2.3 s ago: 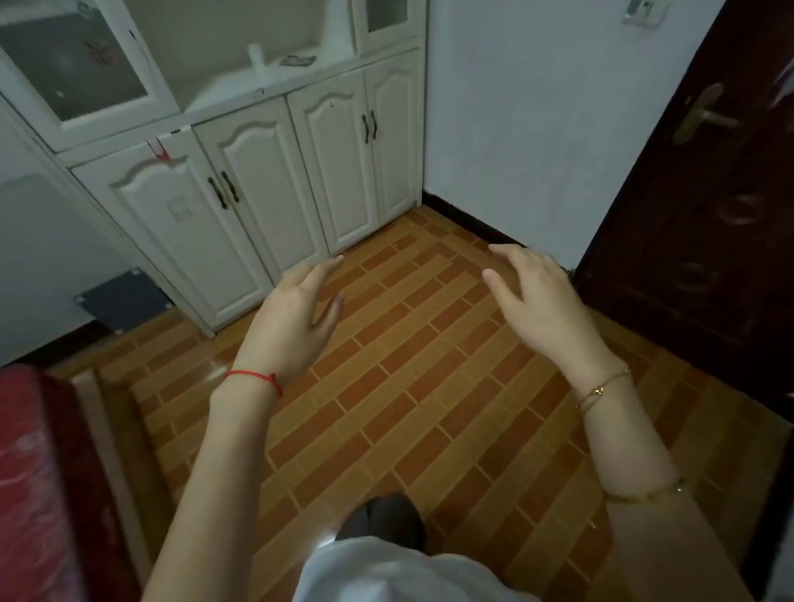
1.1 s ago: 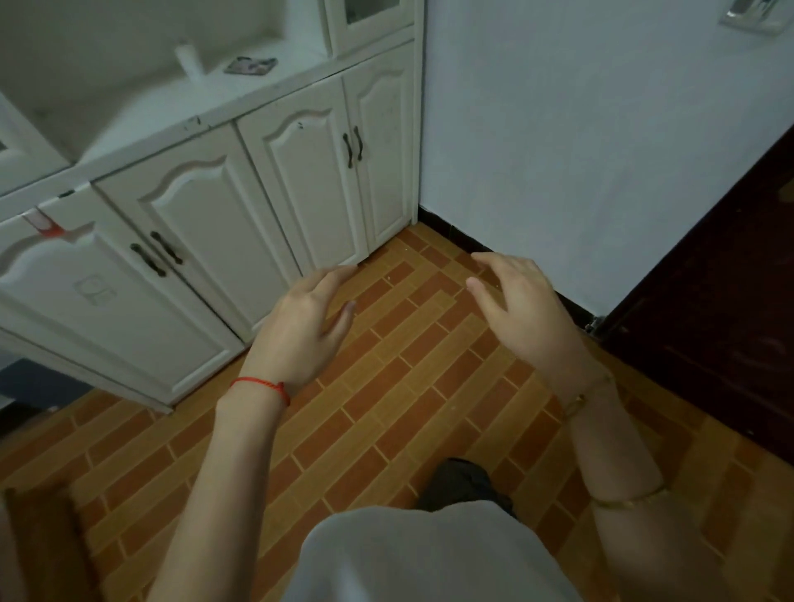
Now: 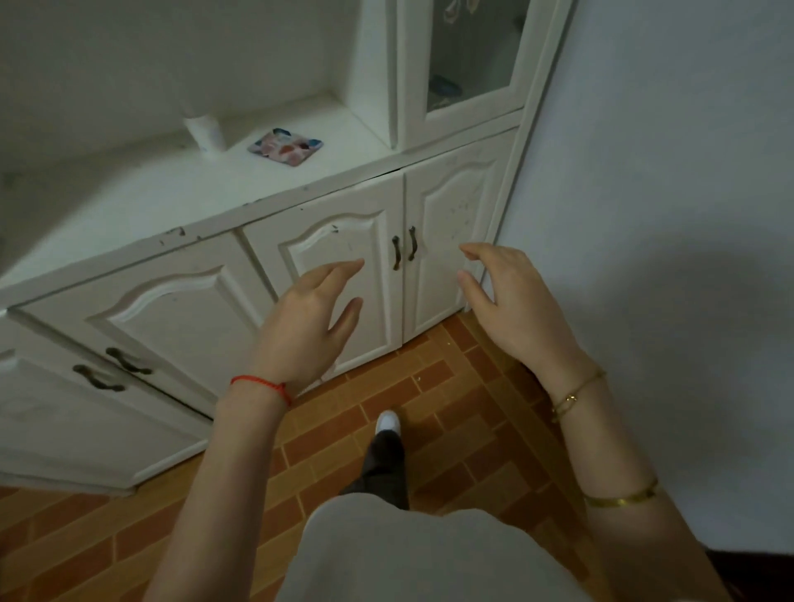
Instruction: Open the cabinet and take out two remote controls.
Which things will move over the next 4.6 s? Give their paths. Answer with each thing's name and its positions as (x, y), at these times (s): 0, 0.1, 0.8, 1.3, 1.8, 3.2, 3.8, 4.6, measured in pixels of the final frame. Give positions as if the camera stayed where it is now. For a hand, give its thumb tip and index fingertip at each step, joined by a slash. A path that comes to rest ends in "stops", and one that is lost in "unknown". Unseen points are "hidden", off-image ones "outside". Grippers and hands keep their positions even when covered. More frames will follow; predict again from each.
white cabinet door with glass pane: (474, 56) (474, 56) (474, 56) (474, 56) outside outside outside outside
left hand: (359, 299)/(360, 259) (355, 262)/(355, 226) (349, 125)/(351, 97) outside outside outside outside outside
right hand: (462, 270)/(463, 246) (448, 239)/(449, 218) (417, 108)/(421, 92) outside outside outside outside outside

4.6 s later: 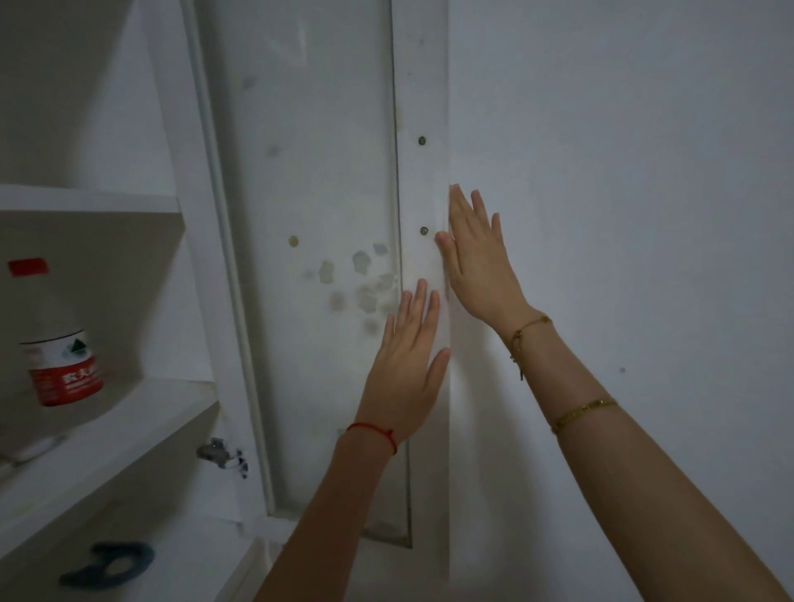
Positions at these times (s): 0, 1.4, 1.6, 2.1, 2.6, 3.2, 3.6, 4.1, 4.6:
white cabinet door with glass pane: (325, 236) (272, 345) stops
cream TV remote with colored buttons: outside outside outside outside outside outside outside (78, 571) outside
white air conditioner remote with screen: (27, 447) (27, 447) (27, 447) outside outside (27, 436) (54, 424) (164, 496) (186, 597)
left hand: (443, 343)/(431, 290) (120, 481)/(54, 450) (33, 500)/outside outside outside outside (21, 489)/outside (141, 579)/(109, 567) outside
right hand: (445, 230)/(457, 192) (182, 406)/(171, 379) (109, 427)/(100, 409) (12, 443)/(13, 434) (20, 445)/(20, 439) (43, 438)/(42, 445) (75, 451)/(68, 443) (189, 526)/(167, 512) outside

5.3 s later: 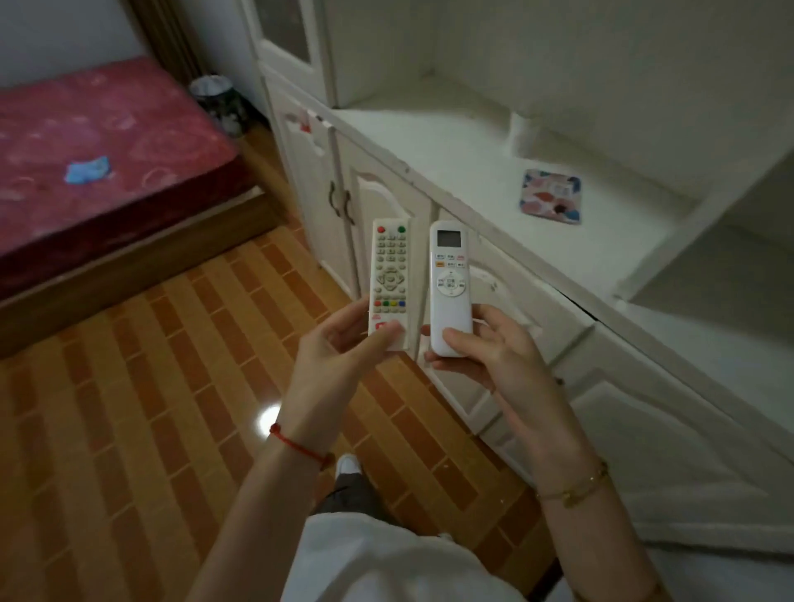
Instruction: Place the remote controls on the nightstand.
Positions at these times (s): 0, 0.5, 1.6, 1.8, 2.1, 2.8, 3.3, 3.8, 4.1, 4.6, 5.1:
cream TV remote with colored buttons: (390, 283) (171, 236) outside outside outside outside outside outside outside outside outside
white air conditioner remote with screen: (450, 288) (219, 220) outside outside outside outside outside outside outside outside outside
left hand: (398, 329)/(391, 296) (175, 263)/(162, 240) outside outside outside outside outside outside outside outside outside
right hand: (444, 333)/(446, 312) (220, 255)/(232, 238) outside outside outside outside outside outside outside outside outside

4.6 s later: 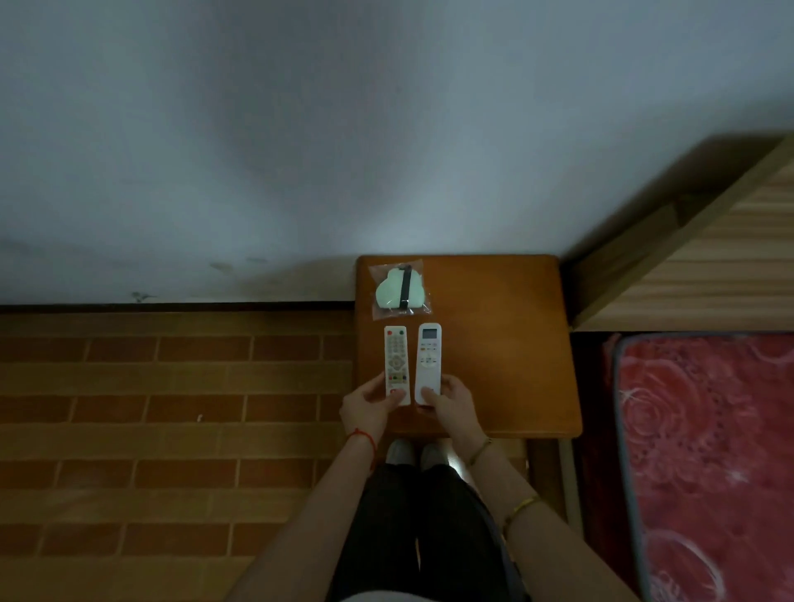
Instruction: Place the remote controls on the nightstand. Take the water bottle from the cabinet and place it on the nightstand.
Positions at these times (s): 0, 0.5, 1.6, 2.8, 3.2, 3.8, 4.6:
white air conditioner remote with screen: (428, 362) (422, 365) (412, 381) (412, 381) (412, 381) hidden hidden
left hand: (403, 394)/(391, 375) (404, 391)/(391, 373) (379, 384)/(368, 357) outside unknown
right hand: (423, 392)/(432, 379) (420, 392)/(431, 375) (440, 376)/(449, 345) outside/(58, 546) outside unknown

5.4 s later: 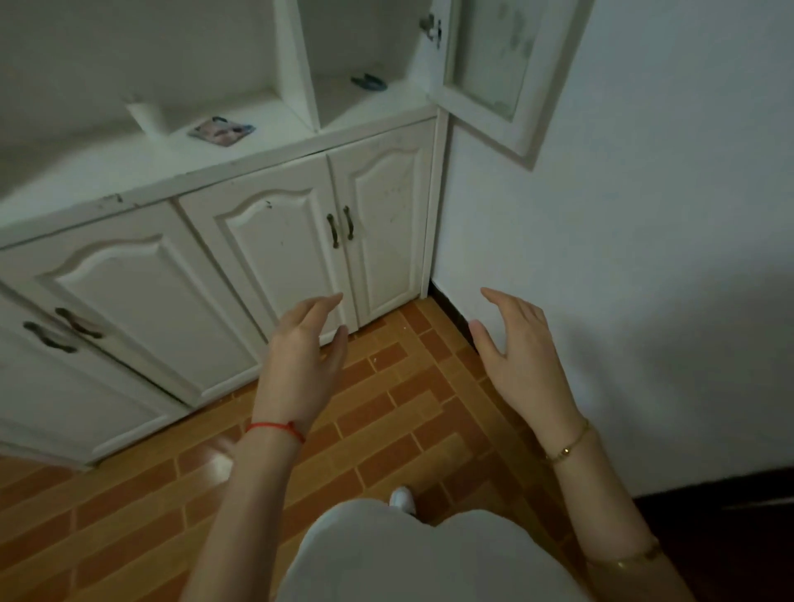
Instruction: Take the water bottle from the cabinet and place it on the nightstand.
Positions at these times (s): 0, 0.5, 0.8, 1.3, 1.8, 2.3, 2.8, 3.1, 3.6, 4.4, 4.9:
water bottle with red cap and label: hidden hidden hidden outside outside outside outside outside outside (307, 5) (229, 94)
left hand: (343, 328)/(339, 295) (358, 206)/(354, 186) (372, 142)/(367, 125) (370, 79)/(365, 61) outside outside outside outside outside (334, 51)/(323, 39) (278, 147)/(261, 131)
right hand: (475, 319)/(483, 288) (442, 206)/(447, 186) (437, 133)/(440, 117) (419, 72)/(418, 57) outside outside outside outside outside outside (253, 25)/(234, 16)

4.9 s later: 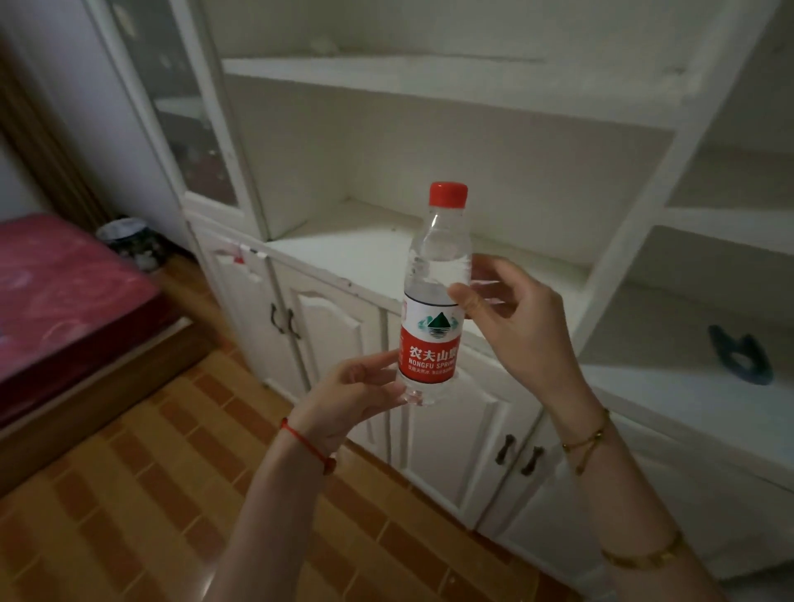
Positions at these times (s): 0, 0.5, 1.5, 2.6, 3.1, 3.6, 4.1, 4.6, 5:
water bottle with red cap and label: (434, 298) (176, 325) outside outside outside hidden hidden outside outside
left hand: (399, 397)/(414, 361) (153, 423)/(166, 384) outside outside outside outside unknown
right hand: (452, 284)/(459, 254) (137, 306)/(151, 283) outside outside outside unknown

